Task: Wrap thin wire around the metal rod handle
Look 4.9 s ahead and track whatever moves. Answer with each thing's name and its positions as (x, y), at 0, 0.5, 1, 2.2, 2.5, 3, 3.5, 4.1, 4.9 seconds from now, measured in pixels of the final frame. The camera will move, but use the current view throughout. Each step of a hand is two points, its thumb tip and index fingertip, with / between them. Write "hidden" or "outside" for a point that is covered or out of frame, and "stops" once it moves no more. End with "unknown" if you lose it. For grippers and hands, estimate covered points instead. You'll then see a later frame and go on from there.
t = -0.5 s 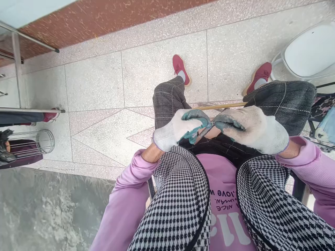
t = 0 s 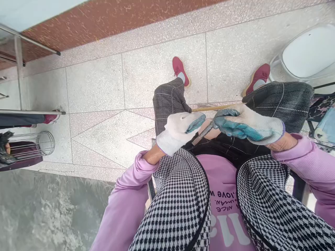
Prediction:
wire-wrapped metal rod: (208, 128) (208, 128) (208, 128) (176, 75) (191, 60) (202, 67) (205, 15) (213, 23) (195, 63)
thin wire: (209, 119) (212, 104) (228, 101) hidden hidden hidden hidden hidden hidden
left hand: (201, 123)/(205, 122) (188, 110)/(188, 107) (202, 106)/(207, 98) (180, 98)/(180, 83) (192, 90)/(186, 84) (196, 85)/(194, 70) (180, 30)/(184, 11) (226, 38)/(220, 44) (222, 53)/(222, 59)

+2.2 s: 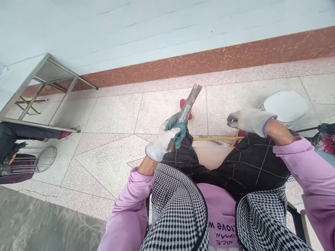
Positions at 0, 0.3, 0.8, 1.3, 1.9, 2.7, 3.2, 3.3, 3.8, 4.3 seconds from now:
wire-wrapped metal rod: (185, 113) (195, 106) (202, 109) (203, 84) (209, 86) (197, 106) (197, 106) (197, 106) (192, 108) hidden
left hand: (186, 127)/(187, 117) (194, 122)/(191, 118) (198, 119)/(197, 110) (189, 90)/(192, 81) (218, 93)/(215, 96) (217, 100)/(218, 104) (208, 112)/(207, 113) (211, 115)/(210, 118) (215, 134)/(219, 131) (219, 129)/(224, 126)
right hand: (226, 121)/(227, 120) (219, 92)/(210, 82) (231, 91)/(221, 87) (220, 94)/(215, 91) (224, 97)/(219, 94) (219, 106)/(210, 99) (203, 115)/(204, 112) unknown

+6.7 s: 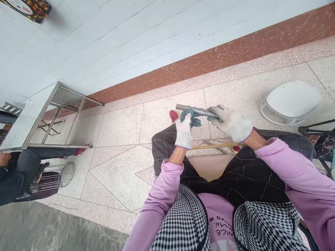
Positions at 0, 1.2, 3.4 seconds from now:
wire-wrapped metal rod: (199, 112) (205, 117) (206, 114)
left hand: (192, 109)/(191, 113) (198, 132)/(202, 133) (203, 133)/(208, 131)
right hand: (209, 119)/(207, 114) (211, 118)/(214, 120) (209, 123)/(213, 121)

